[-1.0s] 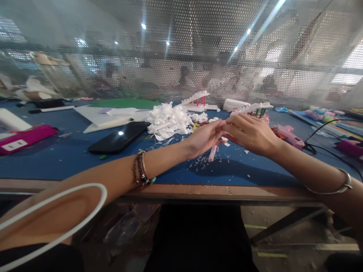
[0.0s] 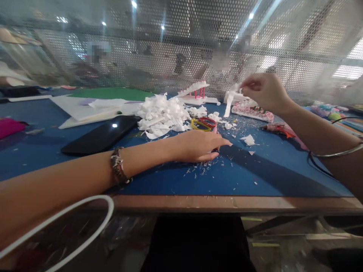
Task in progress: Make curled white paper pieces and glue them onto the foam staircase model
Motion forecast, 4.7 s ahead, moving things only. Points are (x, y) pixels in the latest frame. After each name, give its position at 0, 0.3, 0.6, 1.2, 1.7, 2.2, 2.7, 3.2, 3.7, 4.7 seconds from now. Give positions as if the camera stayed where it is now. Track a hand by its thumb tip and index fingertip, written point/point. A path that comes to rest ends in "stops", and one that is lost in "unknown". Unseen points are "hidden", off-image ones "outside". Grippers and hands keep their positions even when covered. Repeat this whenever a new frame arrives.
long white paper strip: (230, 99) (228, 115) (226, 133) (227, 130) (230, 127) (225, 127) (228, 134) (226, 132) (226, 133) (222, 135)
small white paper piece: hidden hidden hidden (225, 151) (230, 142) (225, 144) (226, 158) (224, 157) (223, 157) hidden
pink pen-shaped craft knife: (222, 141) (215, 132) (203, 134) stops
left hand: (216, 154)/(229, 147) (210, 147)/(210, 146) (215, 153)/(219, 147) (211, 157)/(221, 150) (211, 155)/(224, 150) (208, 156)/(219, 152) (211, 163)/(222, 161) (213, 166)/(225, 165) (213, 164)/(223, 164) (220, 155)/(215, 167)

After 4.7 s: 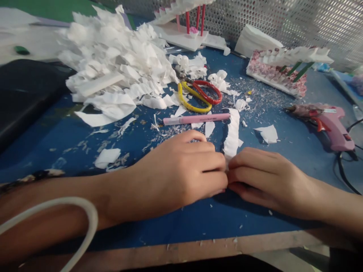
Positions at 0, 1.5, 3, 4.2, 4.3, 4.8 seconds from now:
small white paper piece: hidden hidden (229, 161) (222, 175) (223, 174) (230, 164)
left hand: (227, 179)/(215, 186) (226, 176)/(221, 177) (228, 163)/(225, 168) (228, 171)/(221, 175) (228, 170)/(222, 175) (234, 166)/(227, 166)
right hand: (234, 184)/(231, 186) (231, 183)/(228, 182) (238, 169)/(229, 172) (237, 172)/(229, 176) (237, 166)/(231, 173) (234, 157)/(238, 166)

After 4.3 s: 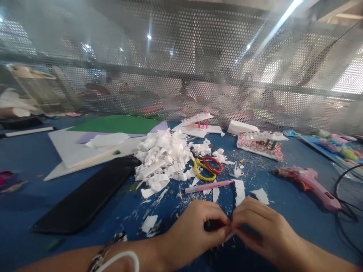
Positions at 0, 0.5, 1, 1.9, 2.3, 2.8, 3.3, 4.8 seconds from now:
small white paper piece: (229, 236) (233, 225) (233, 220) (240, 213) (236, 216) (237, 213) (236, 206) (241, 208)
left hand: (233, 231)/(230, 239) (235, 226)/(232, 228) (232, 216)/(230, 220) (244, 214)/(236, 207) (241, 215)/(235, 206) (242, 215)/(235, 207) (238, 210)/(233, 202) (241, 214)/(239, 207)
right hand: (237, 227)/(234, 233) (235, 219)/(238, 226) (237, 216)/(238, 223) (242, 208)/(239, 212) (244, 220)/(235, 220) (243, 217)/(238, 216) (240, 210)/(240, 208) (241, 215)/(248, 211)

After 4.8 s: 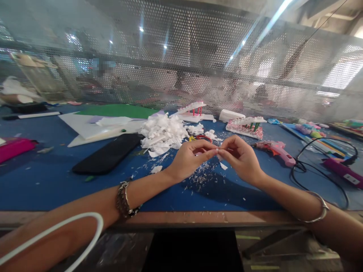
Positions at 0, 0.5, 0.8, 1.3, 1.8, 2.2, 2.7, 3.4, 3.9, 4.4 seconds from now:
small white paper piece: (218, 150) (218, 154) (219, 158) (218, 153) (220, 155) (218, 152) (219, 155) stops
left hand: (218, 152)/(218, 152) (220, 154)/(218, 156) (219, 155)/(219, 157) (218, 153)/(219, 154) (219, 154)/(215, 153) (218, 154)/(218, 154) (221, 156)/(218, 157) (219, 157)/(215, 161) (220, 157)/(220, 156) (219, 157)/(217, 158)
right hand: (218, 152)/(223, 151) (222, 157)/(217, 156) (222, 158)/(220, 158) (219, 152)/(223, 155) (219, 153)/(222, 156) (219, 153)/(222, 155) (218, 156)/(223, 153) (220, 159)/(217, 158) (220, 154)/(222, 155) (220, 154)/(221, 156)

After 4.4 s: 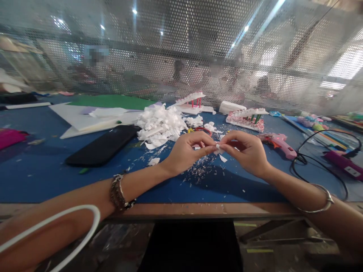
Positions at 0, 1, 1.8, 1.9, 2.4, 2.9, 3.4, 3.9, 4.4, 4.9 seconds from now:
right hand: (219, 146)/(221, 148) (220, 150)/(218, 148) (219, 150)/(220, 150) (218, 150)/(220, 150) (221, 144)/(221, 147) (220, 145)/(223, 148) (221, 149)/(225, 148) (221, 153)/(216, 150) (223, 155)/(220, 153) (220, 149)/(222, 151)

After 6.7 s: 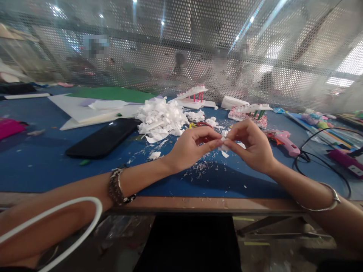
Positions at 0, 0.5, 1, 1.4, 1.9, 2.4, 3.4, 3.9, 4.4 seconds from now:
small white paper piece: (223, 142) (220, 147) (222, 143) (222, 142) (224, 142) (225, 142) (223, 142) (222, 144) (220, 151)
left hand: (224, 143)/(222, 145) (224, 144)/(219, 147) (224, 144)/(220, 146) (222, 145)/(221, 146) (223, 147)/(222, 148) (223, 145)/(225, 145) (223, 144)/(224, 145) (225, 143)/(218, 144) (224, 149)/(218, 151)
right hand: (225, 144)/(229, 141) (225, 147)/(221, 146) (224, 143)/(226, 144) (222, 144)/(226, 147) (224, 147)/(228, 148) (224, 146)/(229, 147) (224, 145)/(227, 146) (223, 149)/(221, 141) (225, 148)/(221, 148)

